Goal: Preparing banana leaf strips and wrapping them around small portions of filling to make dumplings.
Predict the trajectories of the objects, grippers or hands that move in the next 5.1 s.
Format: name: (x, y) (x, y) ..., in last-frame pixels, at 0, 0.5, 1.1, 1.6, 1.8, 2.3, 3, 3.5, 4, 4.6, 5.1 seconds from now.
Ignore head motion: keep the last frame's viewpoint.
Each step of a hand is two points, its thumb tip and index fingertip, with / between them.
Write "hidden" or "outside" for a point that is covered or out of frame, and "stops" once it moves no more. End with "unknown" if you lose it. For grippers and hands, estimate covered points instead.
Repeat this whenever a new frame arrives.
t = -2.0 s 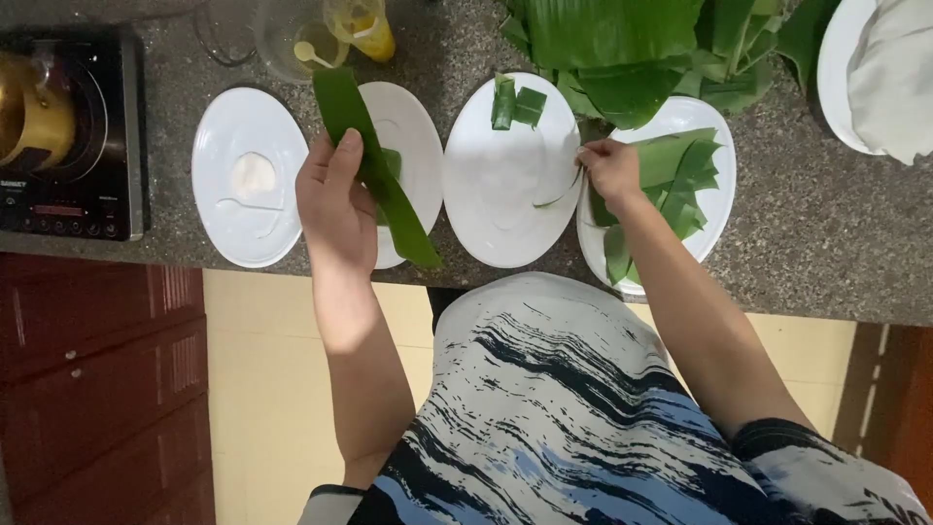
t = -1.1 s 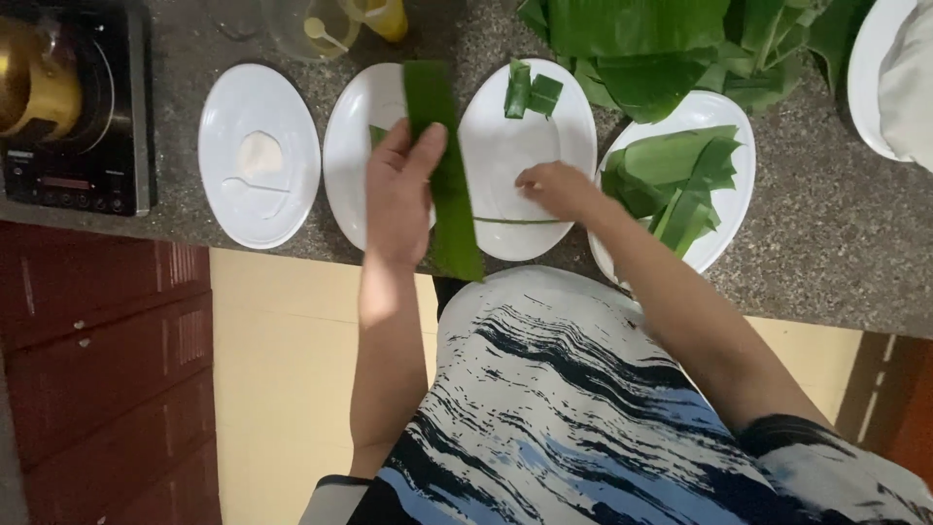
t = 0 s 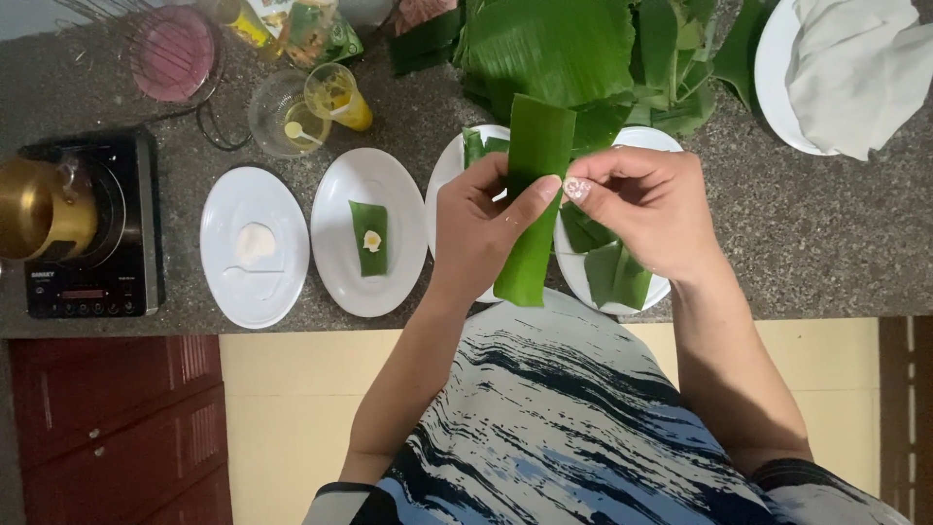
long banana leaf piece: (535, 197) (543, 197) (549, 187) (532, 180) (526, 172) (298, 245) (429, 228) (518, 198) (533, 192) (529, 186) (395, 198)
thin banana leaf strip: hidden hidden hidden hidden (567, 170) (485, 186) (486, 284) stops
left hand: (554, 183)/(544, 172) (558, 180)/(554, 168) (557, 183)/(560, 169) (552, 174)/(543, 161) (538, 174)/(531, 162) (279, 225)/(280, 227) (429, 206)/(428, 211) (523, 180)/(519, 181) (536, 181)/(539, 183) (535, 175)/(536, 174) (390, 181)/(393, 169)
right hand: (572, 189)/(566, 182) (577, 190)/(574, 181) (595, 181)/(583, 182) (562, 188)/(559, 177) (578, 175)/(564, 182) (488, 192)/(512, 208) (482, 193)/(470, 197) (546, 188)/(539, 181) (567, 186)/(561, 178) (560, 180)/(558, 176) (612, 123)/(607, 135)

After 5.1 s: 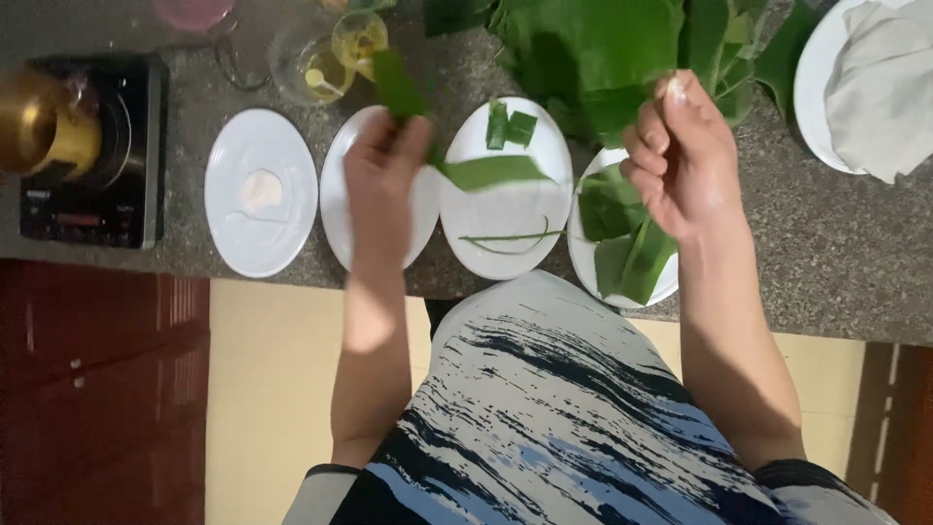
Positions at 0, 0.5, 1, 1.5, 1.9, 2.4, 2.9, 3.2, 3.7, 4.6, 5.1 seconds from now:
long banana leaf piece: (430, 146) (318, 201) (418, 184) (534, 170) (546, 161) (549, 162) (552, 167) (551, 144) (544, 122) (347, 199) (499, 165)
thin banana leaf strip: (663, 88) (491, 230) (496, 250) hidden hidden hidden hidden hidden hidden hidden hidden
thin banana leaf strip: hidden hidden hidden hidden hidden hidden hidden (583, 150) (597, 136) (493, 240) hidden
left hand: (428, 126)/(431, 116) (292, 177)/(304, 201) (403, 158)/(417, 167) (534, 144)/(538, 144) (555, 147)/(550, 147) (562, 143)/(555, 147) (560, 141)/(558, 145) (555, 140)/(551, 143) (550, 137)/(548, 137) (335, 185)/(340, 184) (505, 151)/(502, 147)
right hand: (669, 93)/(662, 105) (487, 223)/(491, 228) (472, 176)/(465, 183) (558, 159)/(552, 156) (578, 161)/(569, 153) (580, 156)/(572, 149) (581, 155)/(576, 148) (593, 149)/(587, 142) (604, 126)/(592, 138) (495, 233)/(492, 237) (522, 154)/(517, 148)

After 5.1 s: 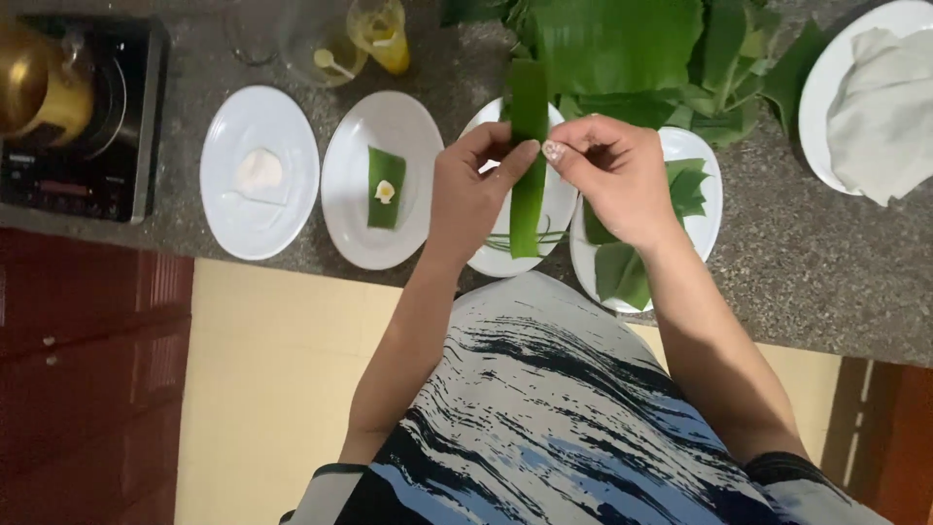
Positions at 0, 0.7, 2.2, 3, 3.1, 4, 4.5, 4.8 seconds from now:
long banana leaf piece: (528, 157) (572, 152) (390, 162) (577, 140) (581, 140) (587, 135) (559, 128) (419, 133)
thin banana leaf strip: hidden hidden hidden hidden hidden hidden (668, 93) (647, 115)
left hand: (538, 144)/(533, 139) (580, 144)/(575, 145) (384, 155)/(388, 147) (583, 131)/(577, 131) (588, 134)/(582, 132) (590, 131)/(586, 130) (554, 128)/(553, 118) (406, 113)/(411, 112)
right hand: (551, 148)/(546, 142) (598, 157)/(597, 150) (494, 226)/(496, 229) (595, 142)/(594, 135) (602, 143)/(599, 136) (605, 147)/(598, 137) (683, 95)/(674, 114) (681, 71)/(671, 80)

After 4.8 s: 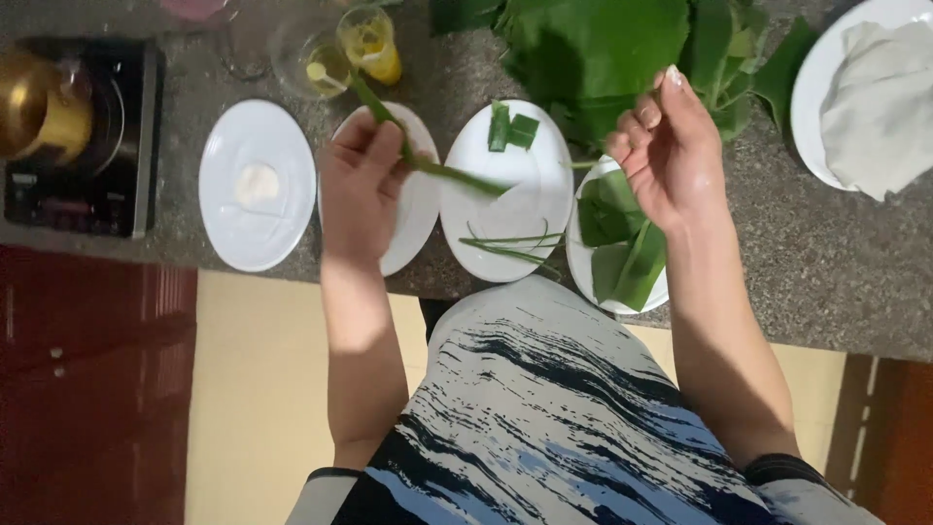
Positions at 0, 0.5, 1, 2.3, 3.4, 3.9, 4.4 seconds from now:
long banana leaf piece: (408, 149) (355, 178) (511, 147) (500, 145) (493, 136) (579, 140) (545, 132)
thin banana leaf strip: (634, 124) (499, 241) hidden hidden hidden hidden hidden
left hand: (395, 130)/(400, 129) (350, 177)/(353, 157) (513, 150)/(514, 138) (496, 137)/(493, 107) (492, 137)/(488, 129) (579, 143)/(571, 138) (547, 128)/(544, 124)
right hand: (665, 80)/(656, 89) (495, 231)/(493, 237) (526, 151)/(528, 159) (678, 83)/(673, 111) (534, 150)/(522, 148) (591, 152)/(592, 145) (619, 123)/(619, 124)

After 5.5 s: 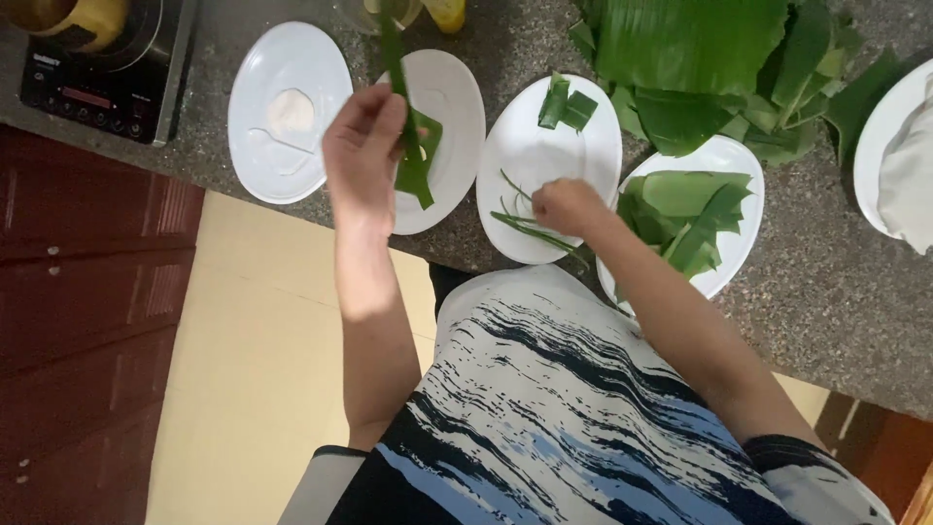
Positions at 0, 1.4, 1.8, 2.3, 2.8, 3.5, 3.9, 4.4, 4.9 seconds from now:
long banana leaf piece: (404, 114) (679, 109) (696, 113) (654, 118) (379, 84) (453, 109) (653, 117) (710, 124) (631, 92)
thin banana leaf strip: hidden hidden hidden (710, 122) (664, 114) (530, 202) hidden hidden hidden
left hand: (397, 106)/(401, 95) (674, 123)/(649, 30) (689, 125)/(669, 25) (657, 114)/(619, 6) (371, 82)/(315, 34) (444, 108)/(407, 50) (646, 123)/(638, 41) (700, 130)/(729, 26) (605, 85)/outside
right hand: (542, 211)/(545, 220) (680, 127)/(685, 130) (684, 131)/(687, 132) (707, 127)/(714, 132) (665, 113)/(668, 111) (551, 186)/(538, 186) (663, 127)/(661, 131) (708, 145)/(707, 146) (782, 103)/(785, 114)

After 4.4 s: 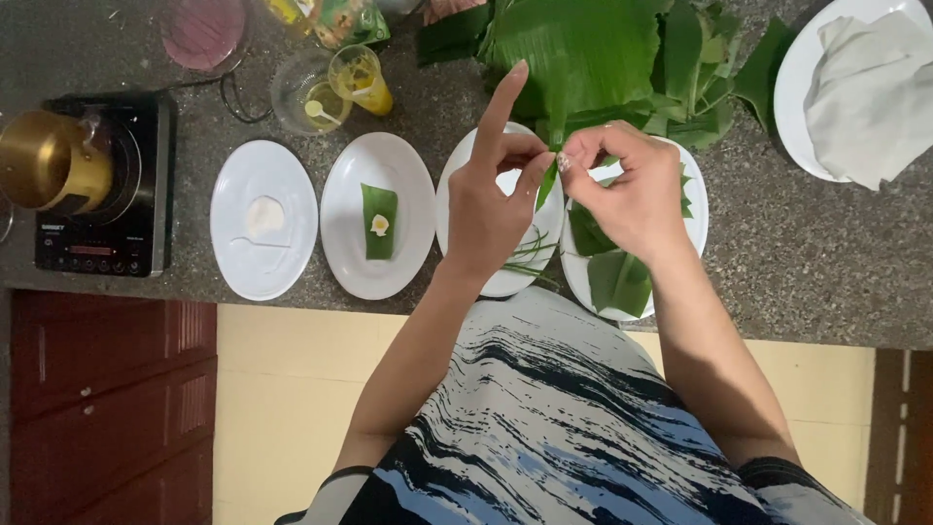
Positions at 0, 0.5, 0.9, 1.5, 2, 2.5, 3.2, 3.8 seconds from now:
long banana leaf piece: (555, 149) (479, 142) (302, 188) (343, 201) (501, 170) (543, 159) (521, 149) (314, 233)
thin banana leaf strip: hidden (588, 124) (600, 142) (494, 258) hidden hidden hidden hidden
thin banana leaf strip: hidden hidden hidden hidden hidden hidden (586, 125) (506, 185)
left hand: (547, 155)/(513, 80) (462, 140)/(377, 71) (292, 183)/(185, 170) (343, 208)/(255, 178) (492, 155)/(430, 83) (540, 149)/(486, 64) (513, 157)/(456, 64) (304, 234)/(232, 203)
right hand: (573, 162)/(570, 164) (615, 115)/(618, 123) (575, 91)/(590, 112) (501, 247)/(495, 255) (515, 163)/(515, 170) (555, 149)/(554, 151) (599, 120)/(598, 123) (498, 196)/(494, 198)

